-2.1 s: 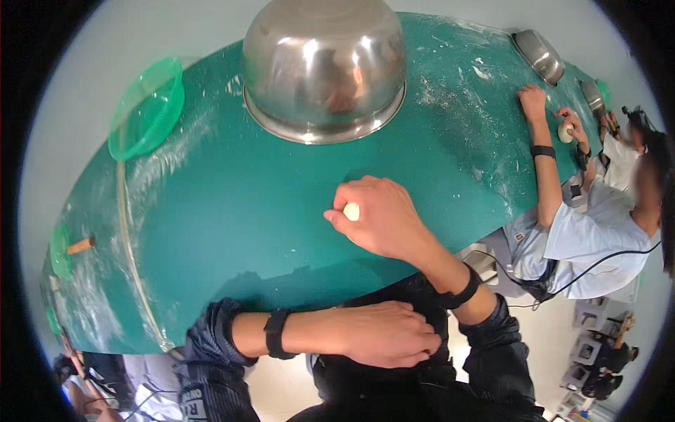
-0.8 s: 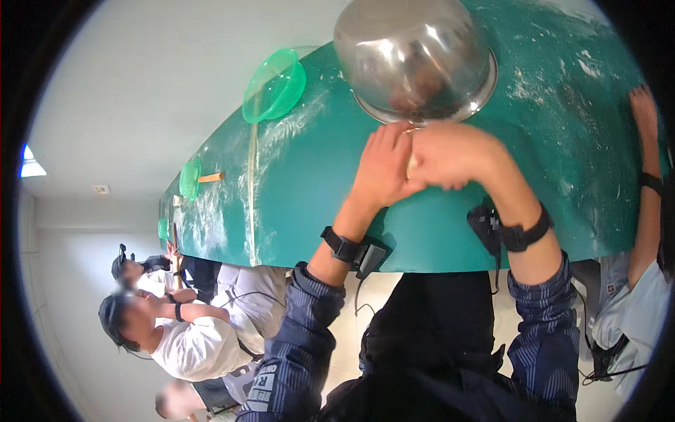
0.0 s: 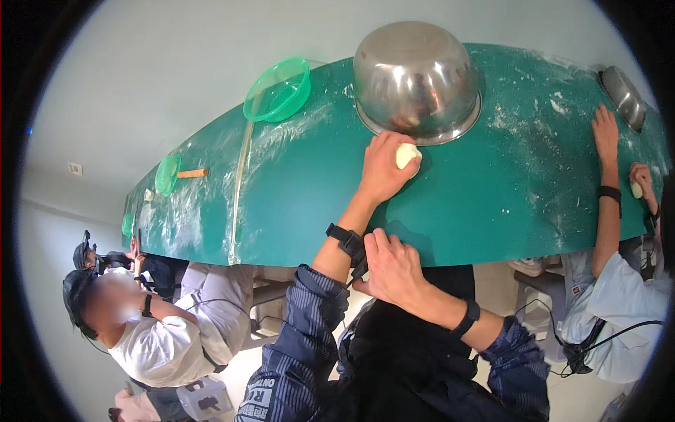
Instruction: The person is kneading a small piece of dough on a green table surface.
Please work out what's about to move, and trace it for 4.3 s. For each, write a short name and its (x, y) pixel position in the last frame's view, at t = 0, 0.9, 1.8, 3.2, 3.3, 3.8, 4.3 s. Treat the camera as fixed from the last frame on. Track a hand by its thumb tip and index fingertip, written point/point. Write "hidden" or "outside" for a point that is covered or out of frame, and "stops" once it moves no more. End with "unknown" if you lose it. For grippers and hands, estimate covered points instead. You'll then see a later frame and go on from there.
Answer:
small piece of pale dough: (405, 157) (403, 164) (403, 164) (359, 212) (366, 212) (391, 191) (382, 180)
left hand: (418, 162)/(411, 142) (437, 226)/(439, 194) (475, 266)/(461, 226) (355, 231)/(353, 198) (371, 241)/(365, 200) (405, 206)/(402, 164) (383, 166)/(368, 135)
right hand: (359, 281)/(374, 247) (440, 138)/(439, 146) (411, 138)/(421, 137) (422, 146)/(428, 153) (419, 146)/(426, 152) (416, 152)/(421, 157) (421, 148)/(427, 152)

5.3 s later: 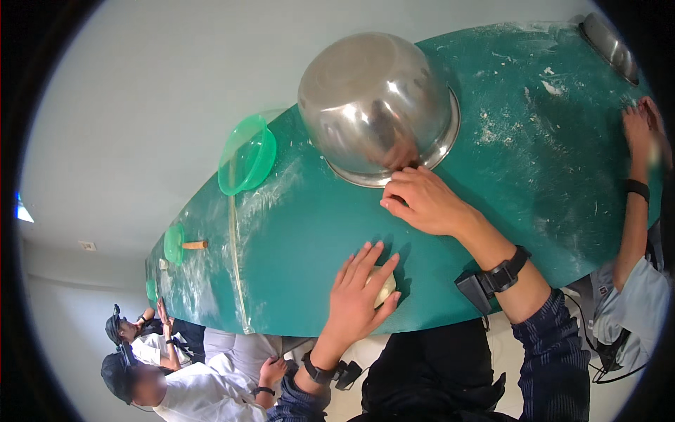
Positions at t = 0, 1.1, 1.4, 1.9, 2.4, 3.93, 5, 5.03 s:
small piece of pale dough: (381, 286) (371, 266) (339, 282) (349, 283) (368, 258) (341, 270) (341, 232) (342, 232)
left hand: (394, 294)/(396, 260) (376, 281)/(362, 250) (333, 296)/(319, 282) (355, 307)/(356, 282) (384, 257)/(374, 216) (354, 283)/(338, 245) (320, 202)/(335, 178) (325, 204)/(337, 180)
right hand: (385, 204)/(393, 203) (404, 183)/(408, 182) (405, 185)/(409, 185) (403, 190)/(407, 188) (402, 190)/(408, 190) stops

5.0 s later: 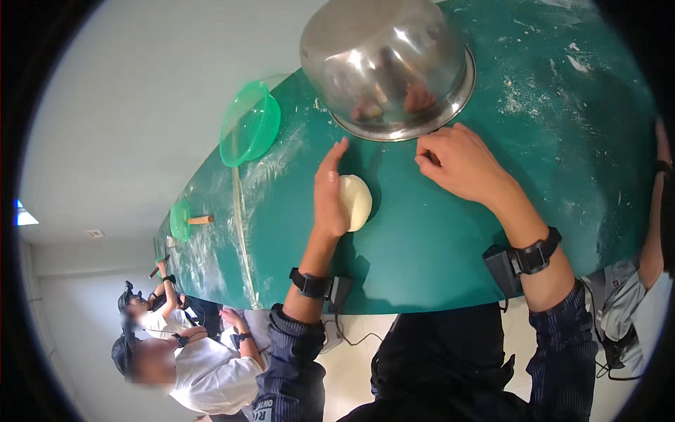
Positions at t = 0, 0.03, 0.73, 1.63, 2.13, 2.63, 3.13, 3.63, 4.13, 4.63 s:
small piece of pale dough: (353, 203) (354, 203) (341, 278) (380, 268) (371, 254) (347, 285) (364, 275) (371, 251) (319, 273) (304, 273)
left hand: (330, 170)/(345, 144) (336, 173)/(348, 146) (352, 273)/(335, 267) (387, 259)/(383, 258) (384, 243)/(381, 244) (337, 294)/(328, 265) (370, 268)/(354, 232) (384, 229)/(371, 195) (325, 279)/(312, 258) (305, 276)/(291, 257)

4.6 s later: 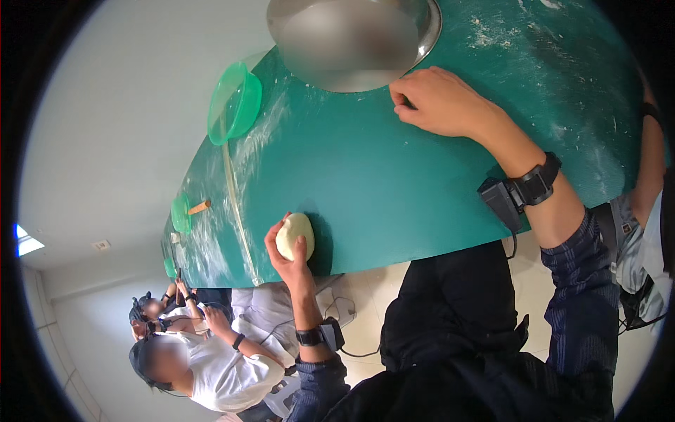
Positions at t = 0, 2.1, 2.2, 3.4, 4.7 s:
small piece of pale dough: (295, 236) (319, 188) (319, 188) (333, 173) (321, 163)
left hand: (297, 240)/(281, 222) (327, 172)/(321, 160) (328, 171)/(319, 155) (336, 123)/(312, 104) (281, 123)/(282, 111)

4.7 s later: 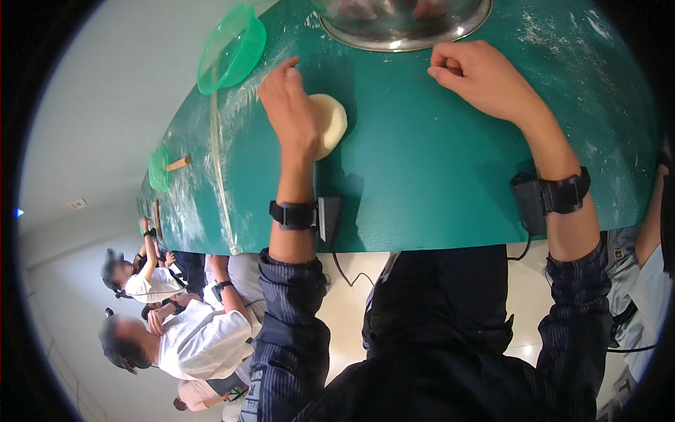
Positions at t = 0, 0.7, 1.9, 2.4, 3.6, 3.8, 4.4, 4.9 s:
small piece of pale dough: (325, 126) (336, 154) (348, 203) (322, 227) (325, 212) (326, 207) (327, 190) (336, 180)
left hand: (286, 73)/(288, 60) (349, 177)/(333, 141) (387, 197)/(369, 134) (384, 215)/(365, 154) (376, 154)/(359, 112) (376, 143)/(360, 105) (372, 108)/(355, 79) (259, 132)/(276, 110)
right hand: (435, 75)/(444, 75) (433, 73)/(444, 71) (432, 76)/(442, 72) (433, 80)/(446, 76) (435, 92)/(453, 89) (435, 93)/(453, 89) (431, 88)/(451, 85) (446, 81)/(454, 81)

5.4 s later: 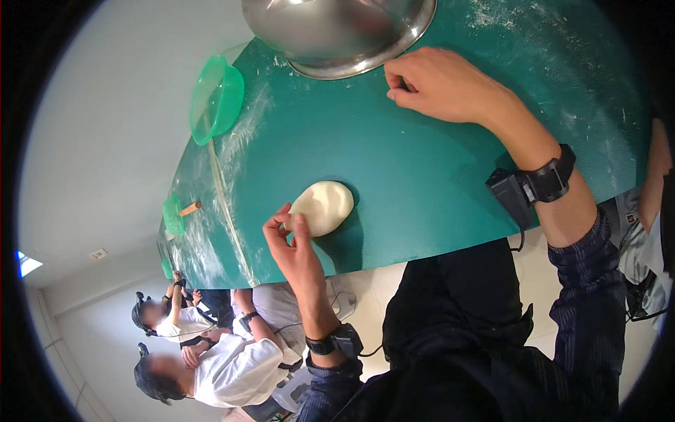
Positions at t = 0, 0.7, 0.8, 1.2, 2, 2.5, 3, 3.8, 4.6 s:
small piece of pale dough: (322, 209) (327, 222) (324, 243) (334, 249) (341, 238) (332, 219) (323, 198) (333, 193) (343, 229)
left hand: (297, 217)/(290, 214) (309, 227)/(305, 222) (309, 248)/(307, 248) (351, 272)/(357, 264) (381, 267)/(361, 217) (407, 229)/(382, 166) (409, 185)/(383, 123) (400, 125)/(380, 85) (345, 233)/(323, 221)

